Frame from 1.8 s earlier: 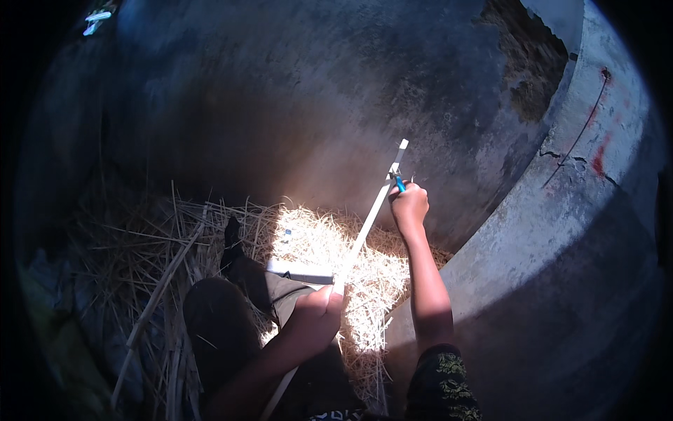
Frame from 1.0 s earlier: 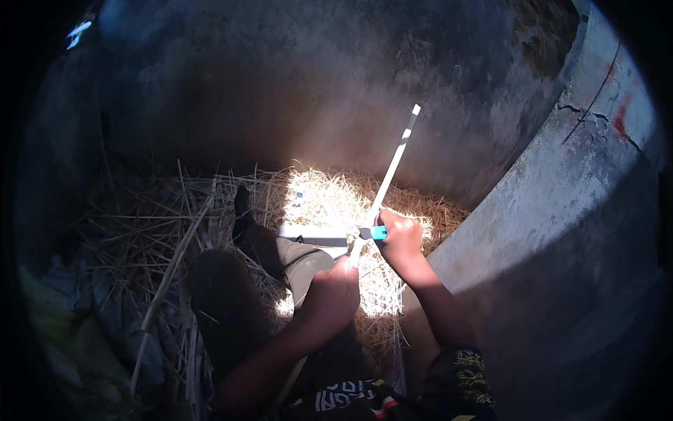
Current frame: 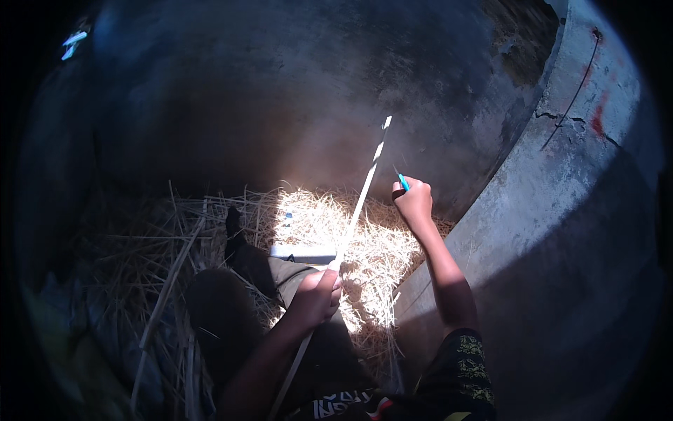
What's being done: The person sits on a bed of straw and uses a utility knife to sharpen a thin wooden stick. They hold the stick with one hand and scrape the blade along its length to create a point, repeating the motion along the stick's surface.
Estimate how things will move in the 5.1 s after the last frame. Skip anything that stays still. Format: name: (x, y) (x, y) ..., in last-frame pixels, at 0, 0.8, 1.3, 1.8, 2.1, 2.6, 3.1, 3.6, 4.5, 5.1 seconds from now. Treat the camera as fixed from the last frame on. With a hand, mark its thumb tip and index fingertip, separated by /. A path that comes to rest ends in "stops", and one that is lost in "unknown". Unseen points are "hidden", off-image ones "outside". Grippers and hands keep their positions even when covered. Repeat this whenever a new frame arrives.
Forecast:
thin wooden stick: (342, 252) (362, 264) (375, 284) (362, 270) (356, 259) (332, 256) (345, 272) (337, 272) (333, 258) (335, 269)
blue utility knife: (405, 184) (424, 176) (429, 189) (392, 242) (450, 158) (342, 262) (428, 149) (380, 161) (399, 124) (400, 158)
left hand: (336, 271)/(332, 290) (361, 287)/(361, 301) (355, 322)/(351, 317) (353, 301)/(342, 303) (337, 302)/(325, 309) (323, 287)/(316, 293) (333, 305)/(324, 311) (326, 315)/(317, 320) (317, 315)/(320, 336) (313, 321)/(316, 339)
right hand: (397, 190)/(399, 192) (425, 182)/(427, 182) (428, 200)/(432, 201) (394, 239)/(396, 237) (443, 169)/(447, 172) (349, 266)/(352, 261) (422, 163)/(423, 166) (390, 169)/(391, 169) (405, 135)/(406, 135) (378, 154)/(375, 163)

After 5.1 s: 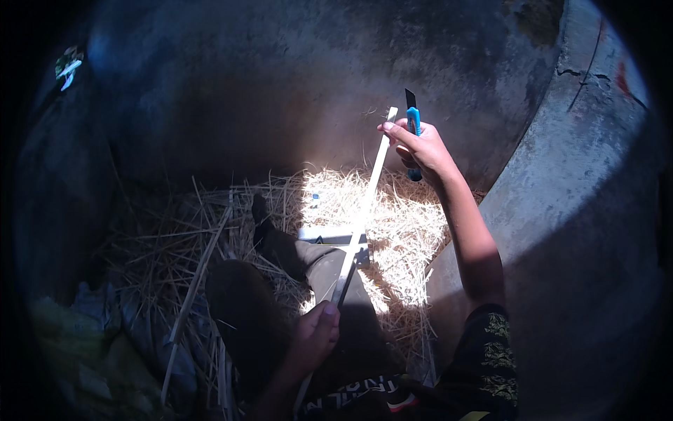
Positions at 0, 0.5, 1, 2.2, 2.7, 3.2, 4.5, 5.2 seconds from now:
thin wooden stick: (352, 250) (349, 256) (334, 248) (244, 247) (143, 209) (234, 248) (270, 238) (274, 233)
blue utility knife: (413, 126) (453, 112) (346, 259) (358, 206) (289, 227) (327, 217) (293, 281) (289, 262)
left hand: (331, 306)/(335, 325) (330, 308)/(335, 324) (321, 296)/(328, 316) (239, 296)/(243, 309) (128, 214)/(163, 204) (230, 246)/(250, 227) (268, 312)/(269, 308) (273, 297)/(280, 299)
right hand: (388, 124)/(388, 134) (429, 101)/(425, 110) (342, 251)/(349, 251) (347, 206)/(353, 196) (281, 230)/(274, 221) (309, 205)/(300, 208) (287, 281)/(301, 281) (286, 232)/(296, 240)

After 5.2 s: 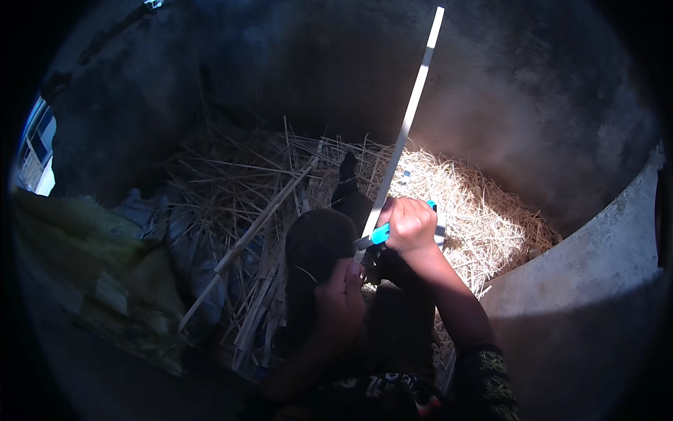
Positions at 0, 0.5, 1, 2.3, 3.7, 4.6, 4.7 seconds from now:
thin wooden stick: (381, 200) (400, 219) (405, 208) (384, 205) (414, 214) (417, 191) (415, 189)
blue utility knife: (383, 234) (511, 144) (425, 245) (412, 153) (409, 252) (390, 244) (389, 242)
left hand: (358, 266)/(361, 269) (368, 282)/(368, 281) (373, 285)/(370, 291) (366, 276)/(365, 284) (387, 283)/(388, 299) (376, 259)/(370, 269) (374, 259)/(368, 269)
right hand: (390, 203)/(397, 214) (501, 138)/(495, 156) (423, 227)/(421, 239) (437, 147)/(438, 153) (409, 238)/(417, 248) (386, 229)/(390, 238) (386, 227)/(390, 235)

